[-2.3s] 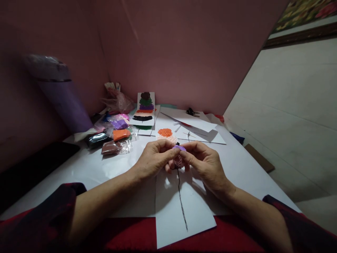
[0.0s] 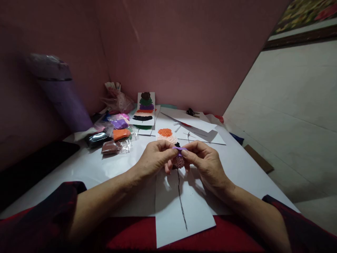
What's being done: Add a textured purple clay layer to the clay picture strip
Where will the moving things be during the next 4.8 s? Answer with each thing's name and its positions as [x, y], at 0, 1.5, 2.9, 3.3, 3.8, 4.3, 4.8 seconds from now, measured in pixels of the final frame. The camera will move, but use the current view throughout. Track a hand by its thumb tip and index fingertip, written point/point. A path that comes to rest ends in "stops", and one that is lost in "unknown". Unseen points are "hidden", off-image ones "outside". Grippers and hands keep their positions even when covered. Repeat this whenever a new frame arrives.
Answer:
left hand: [182, 149]/[176, 153] [186, 152]/[180, 156] [176, 147]/[170, 150] [186, 153]/[181, 154] [174, 146]/[169, 148] [186, 153]/[180, 154] [178, 146]/[174, 151]
right hand: [182, 149]/[184, 153] [179, 152]/[178, 149] [184, 147]/[186, 148] [179, 152]/[178, 148] [185, 145]/[187, 148] [178, 151]/[179, 150] [184, 147]/[186, 148]

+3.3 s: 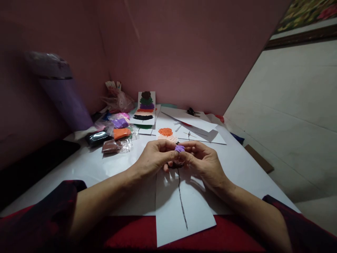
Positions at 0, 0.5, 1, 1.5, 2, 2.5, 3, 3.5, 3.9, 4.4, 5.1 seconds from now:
left hand: [186, 153]/[181, 153] [175, 145]/[169, 147] [187, 153]/[180, 154] [179, 145]/[174, 151] [186, 152]/[182, 155] [173, 141]/[168, 146] [184, 150]/[180, 152] [185, 155]/[182, 156] [175, 143]/[172, 145] [183, 151]/[181, 151] [185, 152]/[181, 152]
right hand: [180, 151]/[178, 147] [186, 145]/[188, 147] [179, 151]/[179, 149] [184, 147]/[187, 148] [180, 149]/[180, 146] [187, 143]/[189, 147] [182, 147]/[180, 145] [179, 150]/[181, 151] [186, 143]/[187, 144] [178, 152]/[179, 145] [183, 148]/[182, 146]

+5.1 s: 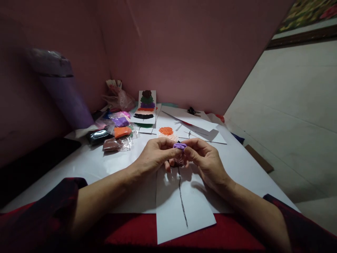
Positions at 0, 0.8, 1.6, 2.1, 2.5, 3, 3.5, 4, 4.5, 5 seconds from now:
left hand: [185, 150]/[182, 151] [173, 140]/[169, 146] [183, 150]/[178, 152] [183, 147]/[180, 142] [184, 151]/[180, 151] [179, 145]/[177, 140] [189, 153]/[182, 152] [176, 142]/[171, 146] [187, 153]/[180, 152] [183, 150]/[180, 151]
right hand: [184, 146]/[183, 145] [188, 142]/[191, 145] [181, 148]/[182, 150] [184, 144]/[182, 144] [179, 151]/[180, 149] [187, 141]/[186, 142] [180, 148]/[181, 151] [188, 142]/[191, 145] [178, 150]/[180, 149] [181, 149]/[182, 145]

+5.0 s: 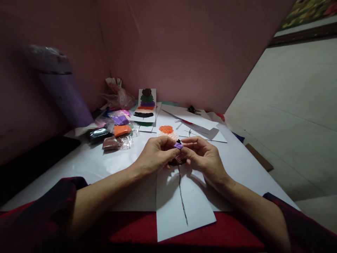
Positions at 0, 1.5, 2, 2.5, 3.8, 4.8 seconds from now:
left hand: [183, 149]/[180, 149] [183, 150]/[182, 149] [178, 144]/[174, 145] [186, 151]/[181, 148] [182, 149]/[181, 150] [182, 144]/[181, 145]
right hand: [181, 148]/[182, 144] [182, 148]/[181, 146] [187, 144]/[191, 144] [179, 152]/[180, 145] [178, 153]/[180, 146] [182, 146]/[181, 143]

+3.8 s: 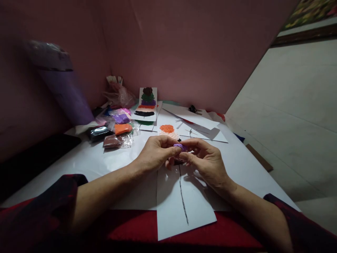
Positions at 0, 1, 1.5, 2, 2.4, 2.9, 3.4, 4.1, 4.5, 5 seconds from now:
purple clay piece: [179, 147] [181, 144] [182, 145] [185, 147] [183, 139] [185, 144] [184, 146] [184, 142] [183, 144] [183, 141]
left hand: [183, 148]/[182, 149] [184, 143]/[182, 144] [187, 148]/[183, 149] [189, 144]/[182, 154] [177, 135]/[172, 142] [189, 149]/[182, 153] [188, 147]/[185, 148] [189, 145]/[185, 141] [188, 146]/[185, 149] [181, 138]/[179, 137]
right hand: [179, 152]/[181, 145] [183, 145]/[182, 142] [180, 149]/[183, 144] [181, 152]/[183, 147] [190, 142]/[193, 143] [185, 151]/[188, 145] [183, 151]/[186, 146] [187, 147]/[188, 142] [183, 147]/[185, 146] [188, 141]/[188, 142]

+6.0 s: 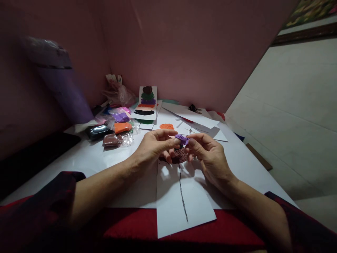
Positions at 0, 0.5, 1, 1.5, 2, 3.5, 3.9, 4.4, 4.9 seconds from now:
left hand: [183, 139]/[180, 135] [181, 141]/[176, 143] [190, 147]/[185, 147] [175, 136]/[171, 139] [191, 149]/[184, 147] [187, 146]/[185, 146] [178, 138]/[173, 139] [190, 148]/[181, 144] [189, 147]/[184, 149]
right hand: [187, 140]/[188, 140] [186, 142]/[189, 145] [181, 146]/[182, 143] [189, 139]/[192, 142] [180, 147]/[183, 146] [182, 144]/[184, 144] [189, 138]/[190, 140] [180, 146]/[182, 143] [180, 145]/[183, 146]

